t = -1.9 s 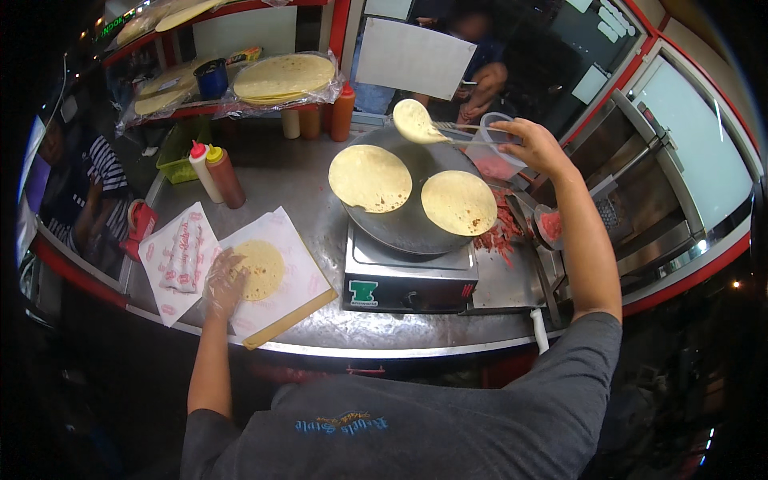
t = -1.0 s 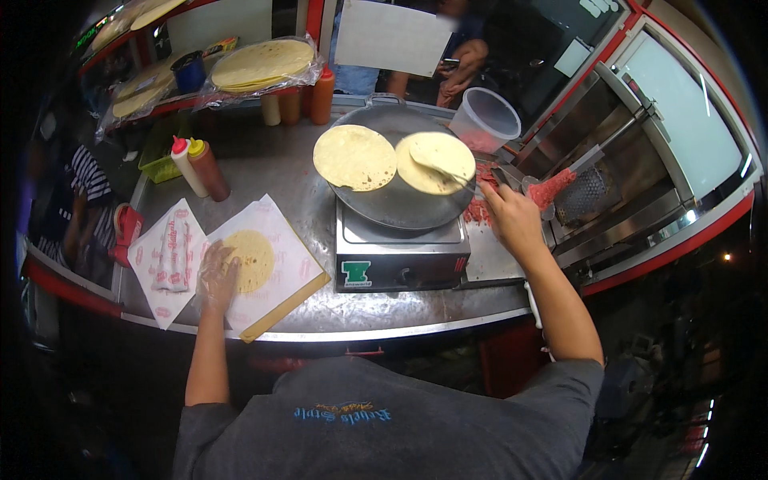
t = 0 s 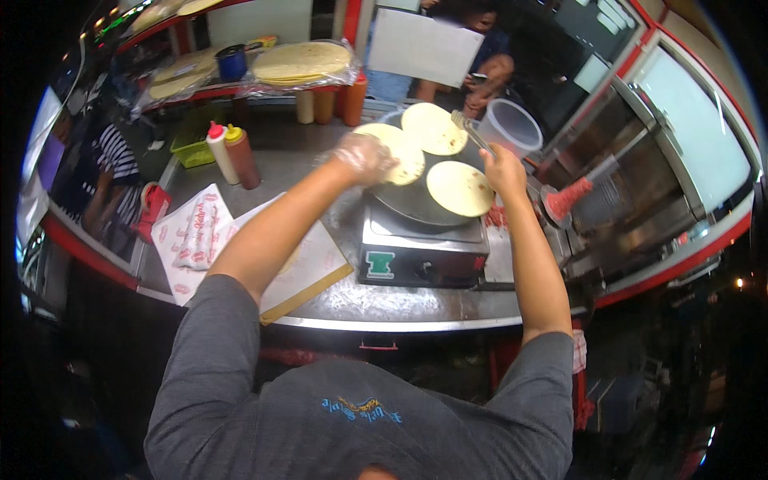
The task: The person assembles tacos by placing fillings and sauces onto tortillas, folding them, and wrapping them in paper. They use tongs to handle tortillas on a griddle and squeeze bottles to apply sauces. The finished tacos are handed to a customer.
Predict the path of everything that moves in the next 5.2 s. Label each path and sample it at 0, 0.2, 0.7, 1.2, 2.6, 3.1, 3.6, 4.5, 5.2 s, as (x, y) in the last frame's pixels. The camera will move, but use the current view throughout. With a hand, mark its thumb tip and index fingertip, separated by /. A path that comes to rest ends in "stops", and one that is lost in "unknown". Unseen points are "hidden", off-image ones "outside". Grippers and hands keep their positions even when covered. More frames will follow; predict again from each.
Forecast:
metal tongs: (475, 137) (446, 163) (307, 176) (205, 164) (335, 235) (343, 237) (332, 248) (519, 215) (524, 199)
handful of shredded lettuce: hidden hidden hidden hidden hidden hidden (287, 243) (271, 241) (271, 241)
left hand: (397, 162)/(384, 159) (416, 224)/(414, 211) (205, 324)/(223, 306) (179, 240)/(187, 232) (218, 158)/(217, 155) (206, 146)/(209, 144) (290, 258)/(297, 219) (256, 247)/(258, 230) (212, 282)/(206, 270)
right hand: (482, 153)/(491, 146) (462, 179)/(468, 165) (315, 213)/(320, 192) (215, 179)/(214, 177) (337, 261)/(334, 255) (346, 261)/(345, 257) (333, 268)/(347, 256) (513, 224)/(514, 222) (517, 213)/(516, 210)

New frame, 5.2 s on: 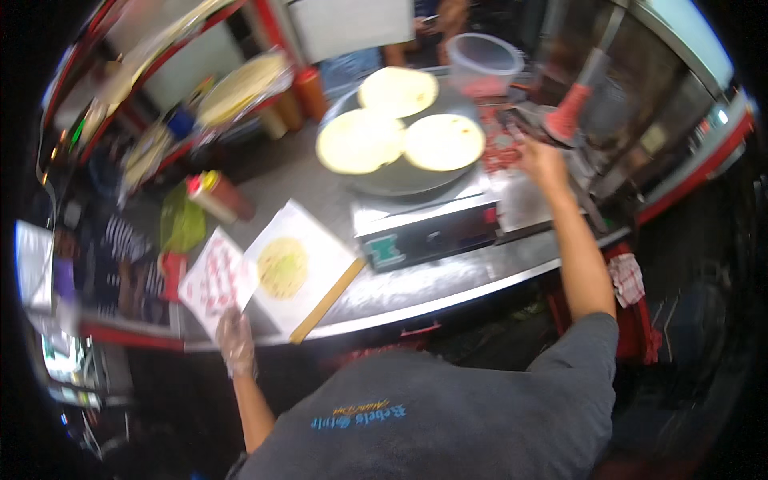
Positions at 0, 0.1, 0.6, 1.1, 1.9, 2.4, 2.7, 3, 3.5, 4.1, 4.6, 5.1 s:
metal tongs: (523, 128) (512, 117) (314, 275) (532, 149) (527, 126) (297, 269) (324, 275) (484, 148) (531, 184) (311, 264) (541, 165) hidden
dark red squeeze bottle with yellow cap: (228, 197) (228, 197) (228, 197) (228, 197) (228, 197) (228, 197) (228, 197) (228, 197) (228, 197) (228, 197) (228, 197) (285, 240)
portion of sliced meat: hidden (494, 102) (288, 275) stops
portion of sliced meat: hidden hidden hidden hidden (512, 116) (283, 275) (289, 274) stops
left hand: (243, 318)/(235, 309) (244, 306)/(232, 294) (291, 289)/(267, 252) (284, 279)/(283, 270) (244, 300)/(238, 293) (292, 292)/(269, 257) (286, 292)/(270, 261) (287, 278)/(288, 274) (260, 293)/(258, 286) (282, 298)/(273, 284) (220, 227)/(202, 218) (281, 269)/(284, 241)
right hand: (521, 146)/(520, 142) (518, 131)/(516, 125) (337, 288)/(323, 263) (528, 159)/(532, 155) (530, 144)/(531, 136) (328, 272)/(308, 253) (344, 291)/(331, 263) (477, 199)/(485, 180) (535, 198)/(544, 189) (338, 271)/(332, 251) (547, 173)/(558, 167) (336, 239)/(326, 227)

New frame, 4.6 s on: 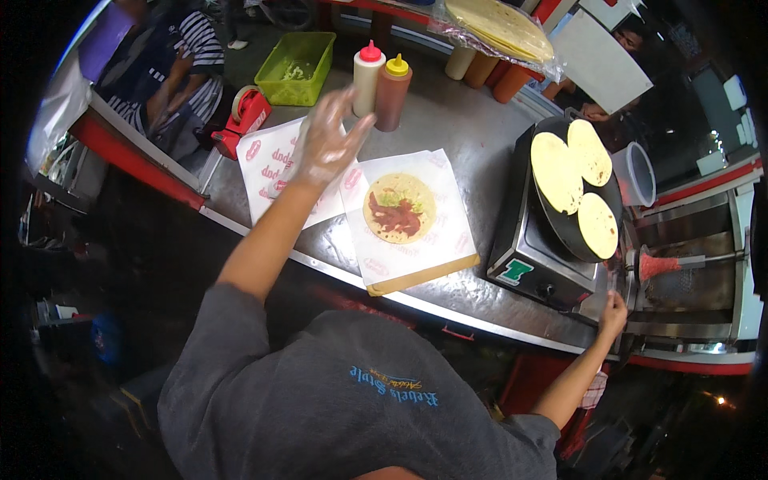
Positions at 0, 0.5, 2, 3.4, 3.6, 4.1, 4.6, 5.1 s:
metal tongs: (613, 278) hidden hidden hidden hidden hidden (602, 290) (602, 290)
white squeeze bottle with red cap: (366, 80) (366, 80) (371, 76) (478, 188) (479, 175) (446, 165) (356, 92) (357, 82)
dark red squeeze bottle with yellow cap: (391, 94) (470, 209) (384, 78) stops
left hand: (368, 121)/(352, 94) (451, 235)/(476, 214) (396, 97)/(387, 69) (332, 305)/(346, 294) (333, 298)/(346, 286) (358, 244)/(372, 247) (382, 88)/(357, 57) (378, 93)/(354, 61)
right hand: (614, 288)/(620, 288) (521, 251)/(491, 218) (428, 108)/(441, 110) (465, 183)/(484, 174) (452, 174)/(473, 165) (421, 167)/(435, 161) (415, 125)/(446, 104) (411, 19)/(426, 7)

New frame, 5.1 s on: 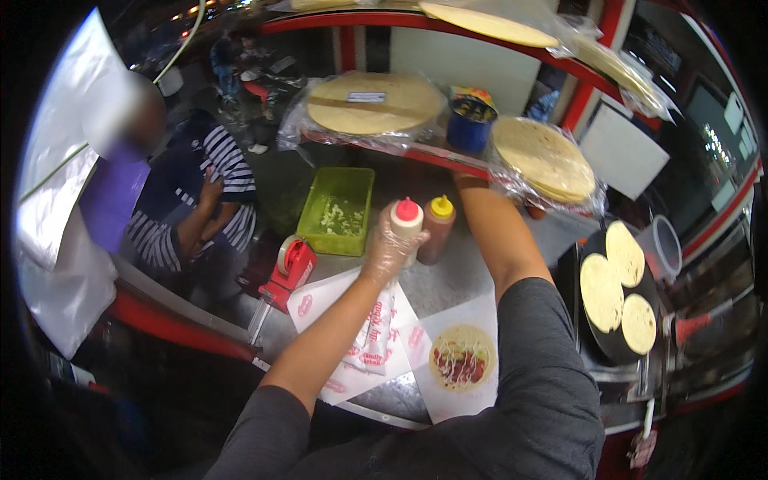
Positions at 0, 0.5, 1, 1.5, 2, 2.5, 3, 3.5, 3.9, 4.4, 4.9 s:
metal tongs: (645, 372) (645, 372) (645, 372) (645, 372) (645, 372) (645, 372) (645, 372) (660, 338) (612, 317) (629, 358) (674, 318)
small tortilla: (638, 323) (638, 323) (638, 323) (638, 323) (638, 323) (638, 323) (638, 323) (638, 323) (638, 323) (638, 323) (654, 303)
orange squeeze bottle with blue cap: hidden (498, 226) (565, 350) (522, 357) (535, 344) (521, 350) (508, 284) (506, 258) stops
left hand: (428, 240)/(398, 204) (438, 351)/(446, 336) (446, 399)/(452, 381) (390, 429)/(394, 420) (417, 427)/(422, 416) (456, 405)/(469, 411) (530, 265)/(510, 235) (476, 267)/(454, 231) (406, 348)/(395, 332) (412, 355)/(406, 339) (412, 345)/(406, 339)
right hand: (441, 140)/(453, 124) (482, 216)/(496, 215) (553, 356)/(549, 339) (502, 350)/(524, 331) (507, 346)/(532, 326) (507, 349)/(523, 334) (616, 366)/(624, 349) (653, 360)/(658, 352) (617, 350)/(618, 326) (631, 377)/(630, 373) (682, 341)/(676, 328)

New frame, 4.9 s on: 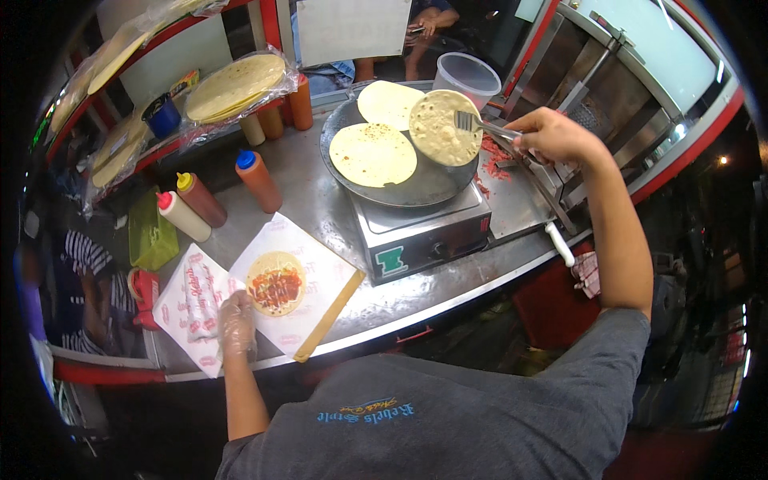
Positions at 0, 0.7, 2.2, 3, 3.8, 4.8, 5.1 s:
metal tongs: (492, 130) (431, 66) (507, 177) (496, 198) stops
small tortilla: (389, 103) (390, 71) (397, 106) stops
small tortilla: (445, 127) (442, 153) stops
toasted taco tortilla: (276, 283) (276, 283) (276, 283) (280, 271) (295, 284) (304, 314) (290, 322)
left hand: (245, 297)/(243, 295) (245, 301)/(244, 296) (257, 297)/(260, 283) (268, 281)/(266, 272) (289, 297)/(286, 282) (297, 330)/(300, 308) (287, 326)/(289, 311)
right hand: (518, 146)/(504, 138) (461, 76)/(446, 62) (502, 183)/(509, 171) (265, 232)/(274, 221) (283, 237)/(287, 198) (307, 344)/(297, 339) (301, 324)/(296, 318)

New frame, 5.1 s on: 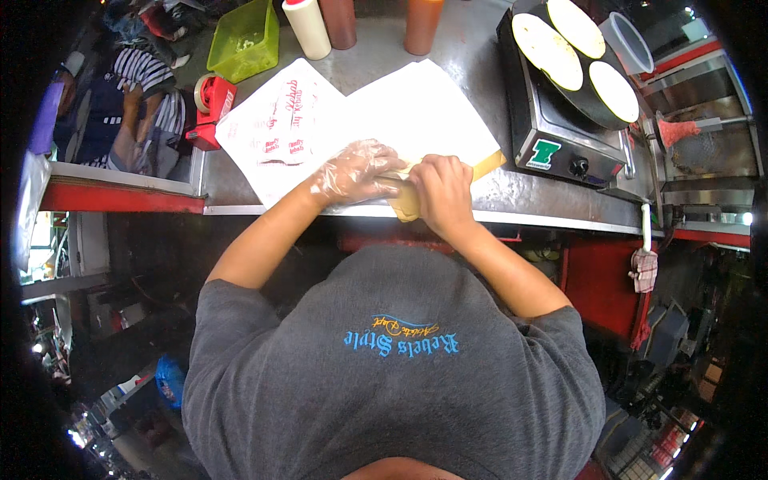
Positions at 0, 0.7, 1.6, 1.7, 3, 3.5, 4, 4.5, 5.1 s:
white printed wrapping paper: (418, 130) (417, 117) (413, 139) (414, 139) (420, 133) (431, 122) (438, 129) (430, 131) (398, 127)
left hand: (396, 177)/(404, 161) (399, 140)/(399, 124) (383, 184)/(383, 156) (389, 184)/(394, 156) (401, 134)/(410, 123) (411, 141)/(414, 125) (408, 158)/(409, 141) (411, 147)/(403, 119) (401, 139)/(397, 109)
right hand: (418, 178)/(417, 169) (427, 142)/(420, 130) (427, 182)/(414, 163) (428, 182)/(413, 160) (431, 144)/(433, 132) (262, 117)/(259, 105) (215, 154)/(222, 155) (422, 139)/(430, 159) (387, 156)/(381, 134)

